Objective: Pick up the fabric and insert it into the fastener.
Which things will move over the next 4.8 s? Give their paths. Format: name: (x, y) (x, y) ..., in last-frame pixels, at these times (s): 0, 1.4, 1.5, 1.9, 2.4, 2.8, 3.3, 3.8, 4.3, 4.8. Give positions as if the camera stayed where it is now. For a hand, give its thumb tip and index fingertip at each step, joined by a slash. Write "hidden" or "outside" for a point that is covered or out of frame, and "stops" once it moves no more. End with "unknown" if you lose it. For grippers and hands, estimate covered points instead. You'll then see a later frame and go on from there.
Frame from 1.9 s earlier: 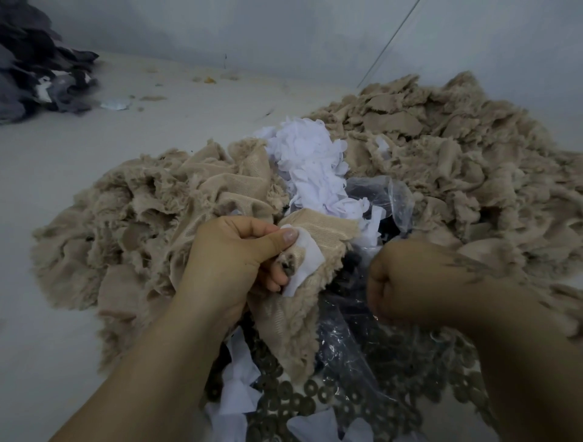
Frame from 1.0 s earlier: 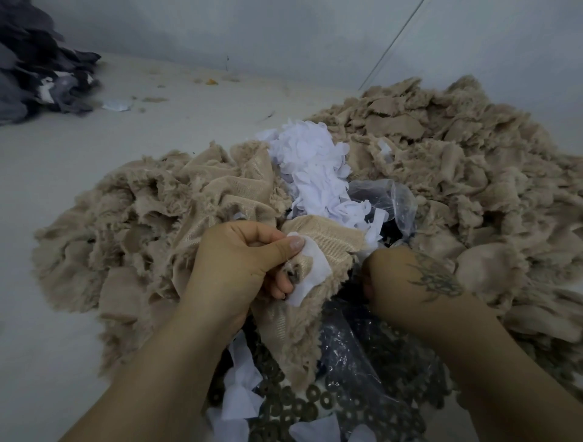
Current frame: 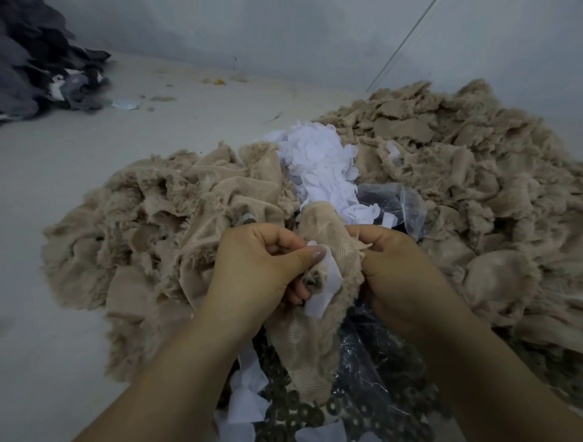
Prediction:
tan plush fabric piece: (315, 305) (323, 307) (323, 307) (327, 308) (334, 308) (336, 311) (330, 315) (327, 311) (326, 312) (331, 311)
small white fabric patch: (325, 280) (335, 280) (335, 280) (335, 281) (338, 280) (339, 281) (342, 287) (336, 279) (335, 284) (341, 276)
left hand: (323, 248)/(314, 258) (315, 244)/(320, 250) (314, 245)/(319, 252) (313, 241)/(316, 254) (315, 244)/(315, 256) (316, 246)/(323, 245) (329, 256)/(330, 249) (316, 246)/(322, 249) (320, 249)/(318, 252) (333, 255)/(335, 269)
right hand: (327, 256)/(318, 241) (337, 239)/(325, 231) (335, 238)/(326, 228) (330, 240)/(326, 232) (331, 242)/(325, 242) (335, 235)/(326, 240) (327, 253)/(318, 247) (326, 247)/(317, 239) (325, 246)/(325, 237) (334, 236)/(328, 237)

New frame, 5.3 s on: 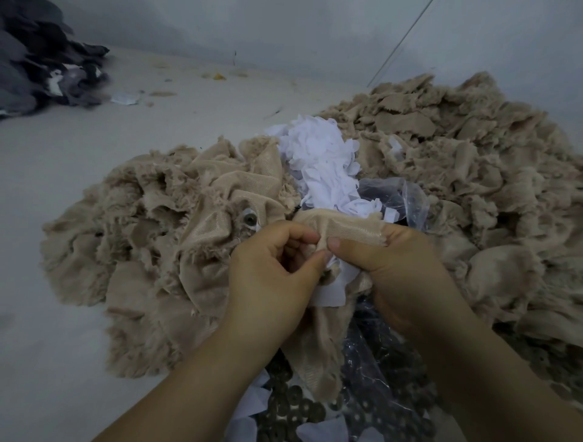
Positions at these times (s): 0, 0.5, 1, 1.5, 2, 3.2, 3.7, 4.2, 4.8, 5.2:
tan plush fabric piece: (328, 308) (326, 311) (326, 310) (326, 311) (330, 309) (323, 308) (324, 306) (316, 294) (321, 299) (322, 302)
small white fabric patch: (335, 283) (336, 287) (337, 283) (336, 281) (338, 280) (340, 272) (338, 276) (320, 255) (329, 267) (329, 268)
left hand: (327, 250)/(324, 240) (327, 253)/(325, 242) (318, 249)/(319, 239) (314, 248)/(322, 242) (330, 245)/(327, 258) (313, 232)/(318, 254) (306, 231)/(314, 256) (295, 224)/(306, 252) (306, 235)/(320, 246) (308, 229)/(313, 245)
right hand: (328, 244)/(328, 231) (329, 239)/(326, 229) (335, 236)/(329, 225) (335, 239)/(330, 227) (340, 229)/(327, 230) (321, 244)/(292, 252) (318, 249)/(293, 250) (325, 255)/(305, 233) (328, 247)/(322, 245) (327, 240)/(323, 232)

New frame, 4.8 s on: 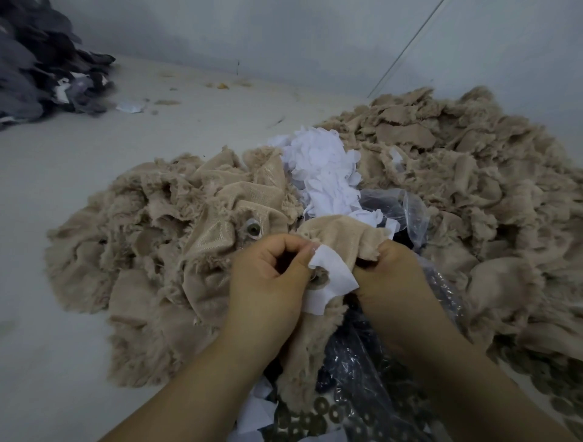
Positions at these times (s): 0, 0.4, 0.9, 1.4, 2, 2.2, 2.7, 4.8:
small white fabric patch: (332, 277) (331, 279) (334, 282) (328, 280) (336, 290) (335, 291) (330, 285) (332, 282)
left hand: (309, 245)/(323, 256) (311, 240)/(316, 256) (317, 245)/(321, 254) (311, 245)/(318, 260) (312, 250)/(324, 263) (312, 249)/(319, 264) (308, 247)/(314, 263) (300, 254)/(311, 250)
right hand: (330, 257)/(324, 255) (329, 251)/(326, 242) (325, 253)/(325, 245) (340, 257)/(325, 260) (335, 250)/(326, 243) stops

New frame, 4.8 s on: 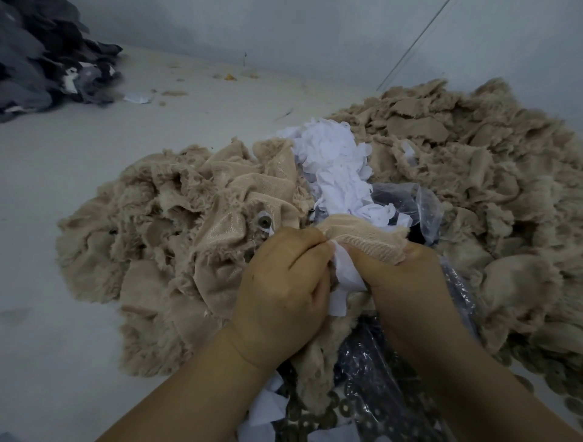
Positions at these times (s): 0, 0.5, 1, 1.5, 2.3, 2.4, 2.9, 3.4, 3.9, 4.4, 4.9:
tan plush fabric piece: (342, 310) (348, 311) (339, 312) (337, 313) (336, 314) (336, 315) (338, 309) (351, 301) (347, 308) (345, 317) (305, 320)
small white fabric patch: (344, 276) (350, 275) (343, 278) (345, 281) (342, 288) (342, 289) (343, 287) (346, 290) (350, 290) (340, 302) (303, 295)
left hand: (312, 248)/(323, 244) (323, 250)/(327, 248) (328, 247)/(335, 243) (333, 243)/(332, 250) (331, 242)/(332, 254) (329, 244)/(332, 256) (322, 243)/(329, 255) (327, 245)/(328, 262) (324, 249)/(325, 246) (325, 262)/(336, 256) (283, 250)/(298, 254)
right hand: (339, 246)/(339, 236) (343, 247)/(343, 236) (345, 238)/(341, 244) (350, 240)/(347, 227) (343, 243)/(343, 236) (342, 242)/(344, 236) (345, 247)/(342, 246) (347, 249)/(338, 246) (344, 252)/(343, 241) (336, 271)/(323, 258) (356, 428)/(350, 424)

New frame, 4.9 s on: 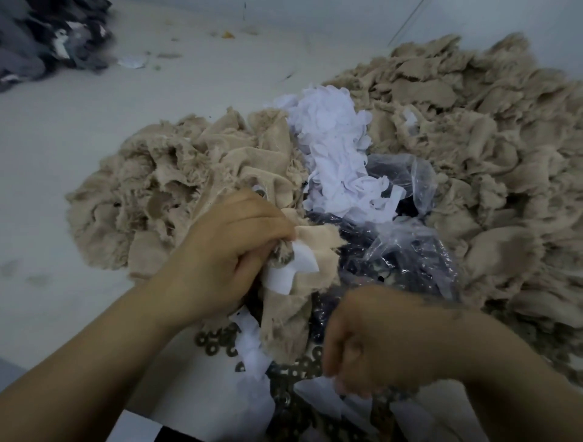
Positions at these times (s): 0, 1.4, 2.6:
tan plush fabric piece: (293, 287) (316, 299) (325, 311)
small white fabric patch: (291, 265) (318, 293) (320, 279)
left hand: (272, 224)/(288, 228) (295, 249)/(321, 250) (316, 241)/(325, 230)
right hand: (335, 376)/(330, 373) (344, 219)/(341, 208) (325, 243)/(328, 220)

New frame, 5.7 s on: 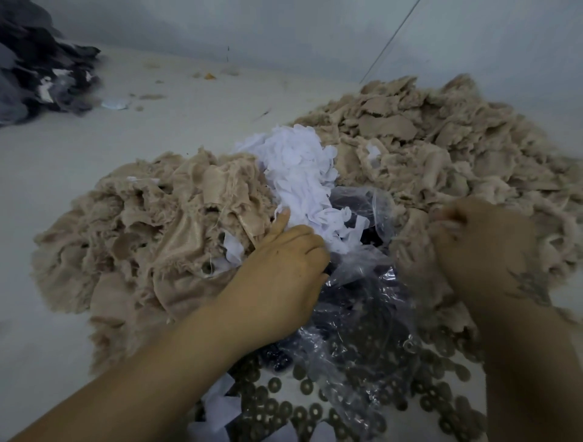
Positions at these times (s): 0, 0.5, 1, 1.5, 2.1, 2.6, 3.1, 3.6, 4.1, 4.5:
tan plush fabric piece: (424, 255) (326, 227) (296, 250) (321, 283) (290, 265) (300, 272) (298, 271) (298, 273) (301, 287) (302, 288)
left hand: (325, 272)/(321, 263) (317, 234)/(329, 219) (277, 278)/(309, 238) (293, 249)/(295, 183) (272, 217)/(283, 232) (275, 219)/(256, 227) (270, 219)/(281, 243) (275, 225)/(276, 252) (284, 233)/(291, 263) (290, 233)/(296, 259)
right hand: (436, 229)/(432, 222) (371, 229)/(357, 192) (319, 257)/(325, 184) (318, 264)/(320, 265) (363, 203)/(319, 219) (306, 242)/(285, 237) (314, 236)/(283, 233) (319, 239)/(289, 235) (295, 253)/(269, 252) (295, 259)/(269, 254)

